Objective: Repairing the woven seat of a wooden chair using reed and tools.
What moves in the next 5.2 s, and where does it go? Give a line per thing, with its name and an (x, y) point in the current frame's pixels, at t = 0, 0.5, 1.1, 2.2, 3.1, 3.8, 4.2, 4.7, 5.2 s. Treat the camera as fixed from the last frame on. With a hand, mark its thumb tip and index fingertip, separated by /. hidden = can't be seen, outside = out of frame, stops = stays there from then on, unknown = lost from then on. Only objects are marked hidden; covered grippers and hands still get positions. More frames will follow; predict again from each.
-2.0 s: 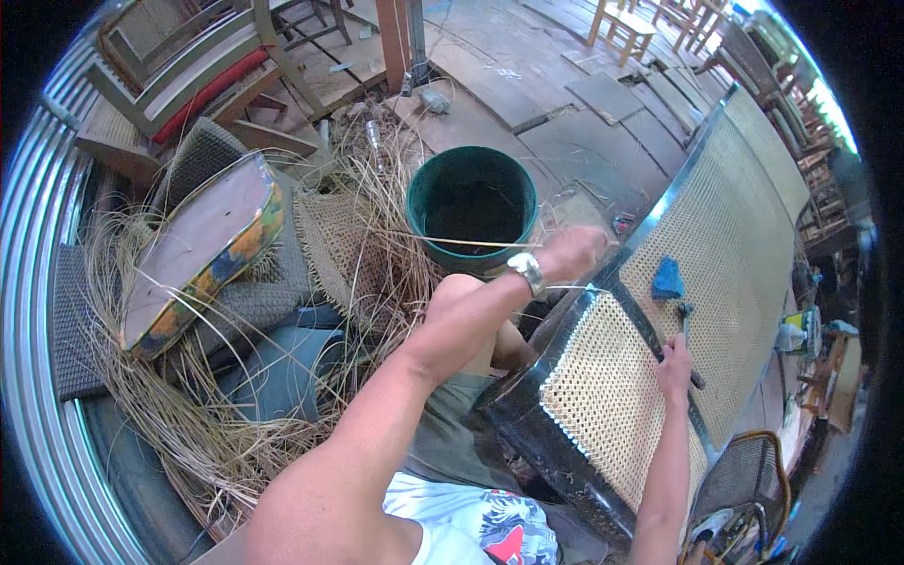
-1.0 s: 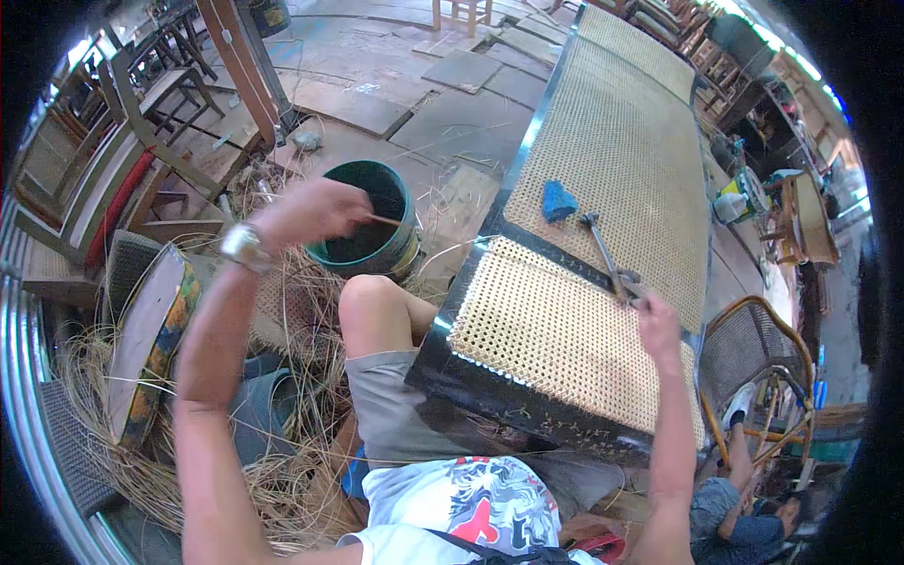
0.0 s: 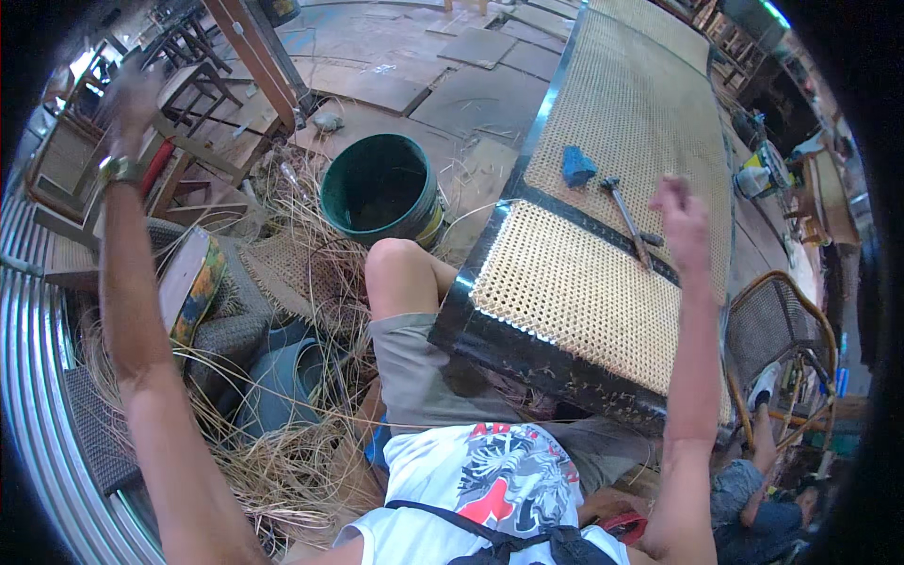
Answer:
pointed steel knife: (670, 186) (546, 232) (549, 401) (527, 391) (569, 410) (551, 408) (538, 406) (613, 406) (599, 394)
long thin reed strand: (471, 208) (485, 213) (468, 373) (451, 402) (434, 384) (450, 313) (512, 407) (537, 369) (529, 383)
left hand: (160, 61)/(144, 56) (440, 218)/(437, 212) (278, 269)/(284, 257) (394, 413)/(399, 411) (306, 355)/(301, 352) (124, 145)/(118, 141) (464, 365)/(502, 325) (411, 309)/(415, 309) (298, 307)/(300, 309)
right hand: (662, 188)/(656, 186) (535, 233)/(530, 233) (562, 412)/(559, 407) (542, 413)/(540, 393) (572, 429)/(572, 429) (655, 432)/(654, 435) (553, 418)/(546, 410) (603, 419)/(601, 418) (602, 416)/(602, 418)

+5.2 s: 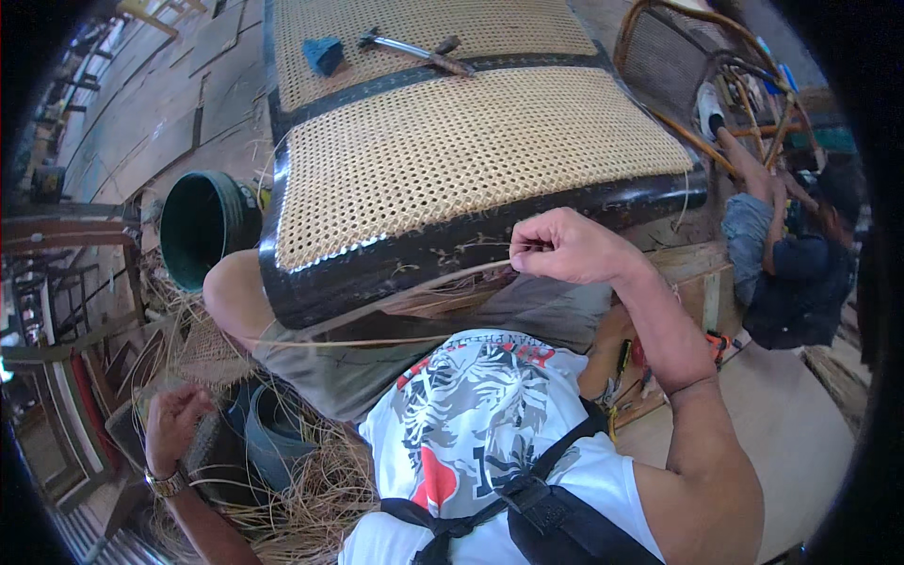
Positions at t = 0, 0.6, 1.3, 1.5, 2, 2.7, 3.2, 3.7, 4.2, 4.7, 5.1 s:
pointed steel knife: (490, 249) (435, 256) (427, 235) (411, 225) (377, 239) (355, 245) (343, 240) (341, 256) (363, 338) (380, 246) (369, 175)
long thin reed strand: (410, 292) (404, 305) (337, 293) (345, 289) (322, 309) (318, 313) (316, 316) (302, 319) (319, 341) (329, 311) (305, 275)
left hand: (197, 397)/(202, 396) (364, 337)/(372, 306) (334, 337)/(341, 320) (335, 335)/(336, 318) (330, 337)/(345, 331) (326, 341)/(345, 337) (323, 341)/(342, 335) (315, 339)/(335, 335) (309, 362)/(332, 365) (343, 327)/(333, 303) (295, 285)/(299, 279)
right hand: (522, 265)/(526, 265) (442, 301)/(445, 306) (398, 251)/(406, 249) (381, 240)/(394, 236) (347, 255)/(344, 249) (327, 264)/(324, 258) (315, 263)/(317, 252) (302, 280)/(303, 275) (319, 311)/(305, 310) (354, 296)/(353, 286) (351, 205)/(327, 215)

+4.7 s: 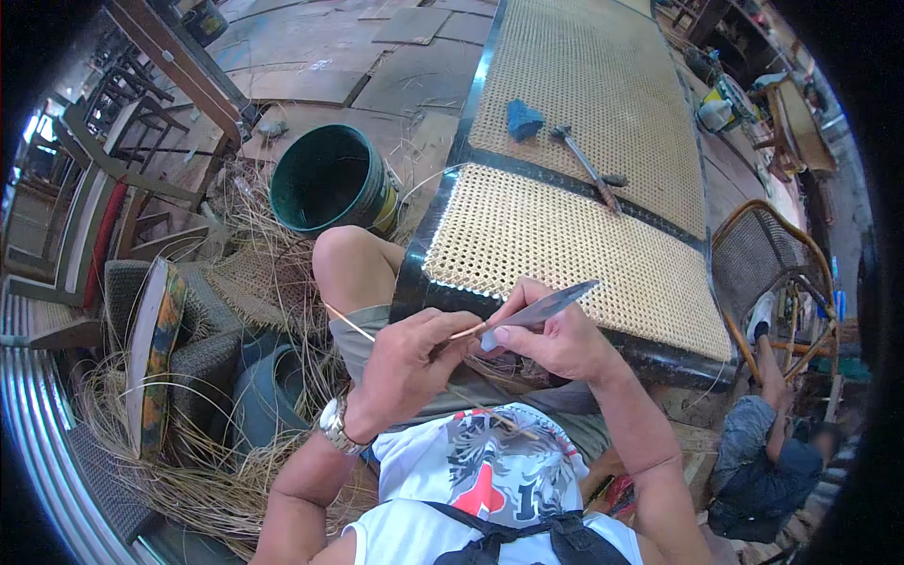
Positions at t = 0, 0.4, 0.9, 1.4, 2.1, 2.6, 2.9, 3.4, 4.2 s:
pointed steel knife: (541, 309) (557, 256) (516, 264) (510, 263) (503, 228) (500, 184) (518, 178) (490, 322) (524, 163)
long thin reed strand: (469, 331) (461, 292) (486, 317) (472, 307) (480, 259) (465, 209) hidden hidden hidden
curved reed binding end: (428, 179) (428, 179) (428, 179) (428, 179) (428, 179) (428, 179) (428, 179) (428, 179) (451, 172)
left hand: (471, 349)/(475, 327) (450, 294)/(451, 291) (480, 314)/(475, 303) (481, 322)/(472, 293) (468, 271)/(475, 259) (465, 207)/(466, 211) (393, 229)/(405, 233) (338, 361)/(323, 340) (451, 170)/(441, 170)
right hand: (499, 332)/(500, 324) (533, 268)/(507, 261) (489, 282)/(486, 294) (489, 290)/(484, 292) (488, 261)/(486, 264) (472, 206)/(468, 206) (490, 207)/(487, 207) (471, 365)/(467, 362) (509, 167)/(510, 169)

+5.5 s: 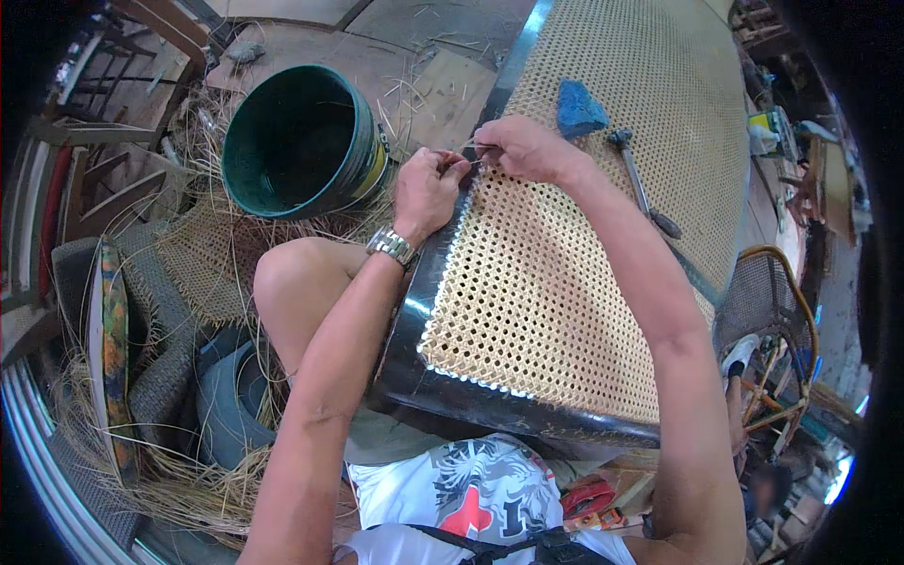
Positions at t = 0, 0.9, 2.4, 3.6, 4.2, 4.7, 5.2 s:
pointed steel knife: (483, 150) (487, 157) (509, 163) hidden hidden hidden (533, 165)
curved reed binding end: (463, 153) (465, 152) (483, 150) (484, 151) (485, 151) (480, 151) (481, 143)
right hand: (492, 159)/(485, 154) (500, 164)/(492, 159) (504, 164)/(514, 182) (491, 161)/(514, 165) (493, 161)/(516, 179) (513, 170)/(517, 178) (540, 167)/(541, 163)

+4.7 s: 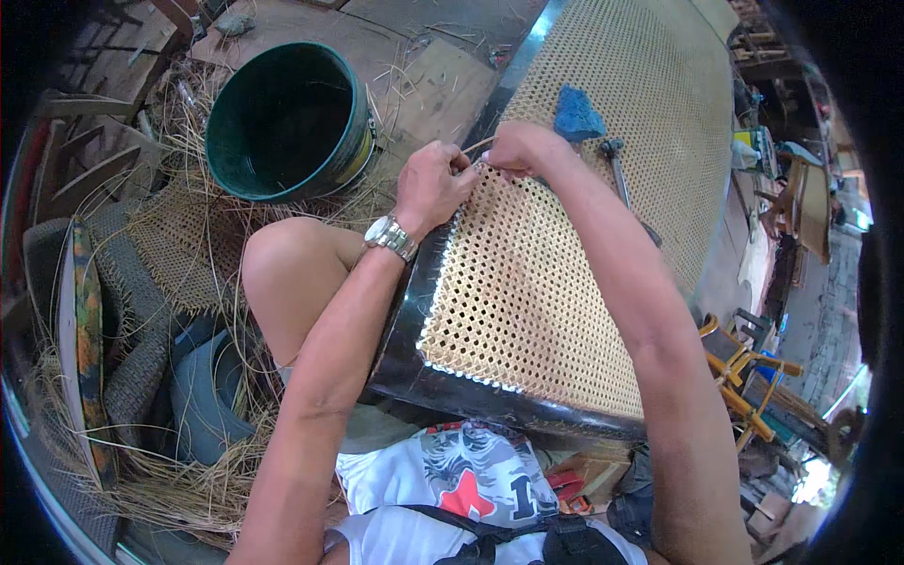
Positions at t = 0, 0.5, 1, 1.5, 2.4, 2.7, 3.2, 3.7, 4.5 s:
pointed steel knife: hidden (525, 165) (591, 184) (591, 184) (591, 184) (591, 184) (591, 184) hidden hidden
long flat metal blade: hidden hidden hidden (465, 480) (541, 503) (567, 509) (620, 330) (565, 203) (565, 164)
curved reed binding end: (475, 147) (476, 139) hidden hidden hidden (460, 135) (458, 142) (446, 178) (448, 171)
left hand: (470, 171)/(461, 166) (468, 166)/(459, 162) (428, 143)/(438, 128) (425, 118)/(436, 104) (433, 134)/(417, 130) (461, 149)/(436, 148) (458, 170)/(462, 157) (467, 178)/(464, 167) (468, 173)/(464, 168)
right hand: (505, 168)/(508, 176) (531, 168)/(532, 163) (628, 409)/(641, 397) (501, 467)/(498, 469) (462, 476)/(464, 475) (585, 499)/(581, 493) (604, 264)/(583, 261) (528, 152)/(524, 163) (492, 158)/(508, 165)

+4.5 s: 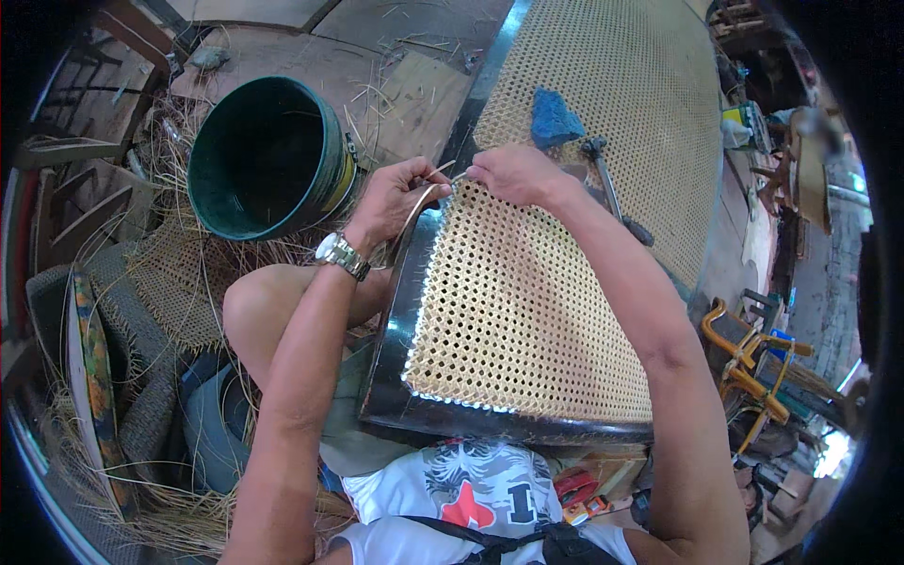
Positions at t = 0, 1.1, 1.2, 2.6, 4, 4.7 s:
long flat metal blade: (544, 172) (556, 162) (556, 164) (536, 179) (573, 173) (578, 189)
curved reed binding end: (427, 192) (421, 193) (421, 192) (424, 189) (425, 187) (378, 190)
left hand: (447, 191)/(444, 187) (445, 182)/(444, 190) (444, 177)/(444, 187) (448, 174)/(448, 187) (450, 173)/(449, 187) (428, 171)/(427, 175)
right hand: (471, 173)/(489, 178) (466, 180)/(483, 178) (469, 182)/(483, 180) (464, 175)/(483, 195) (465, 179)/(491, 192) (584, 156)/(591, 141)

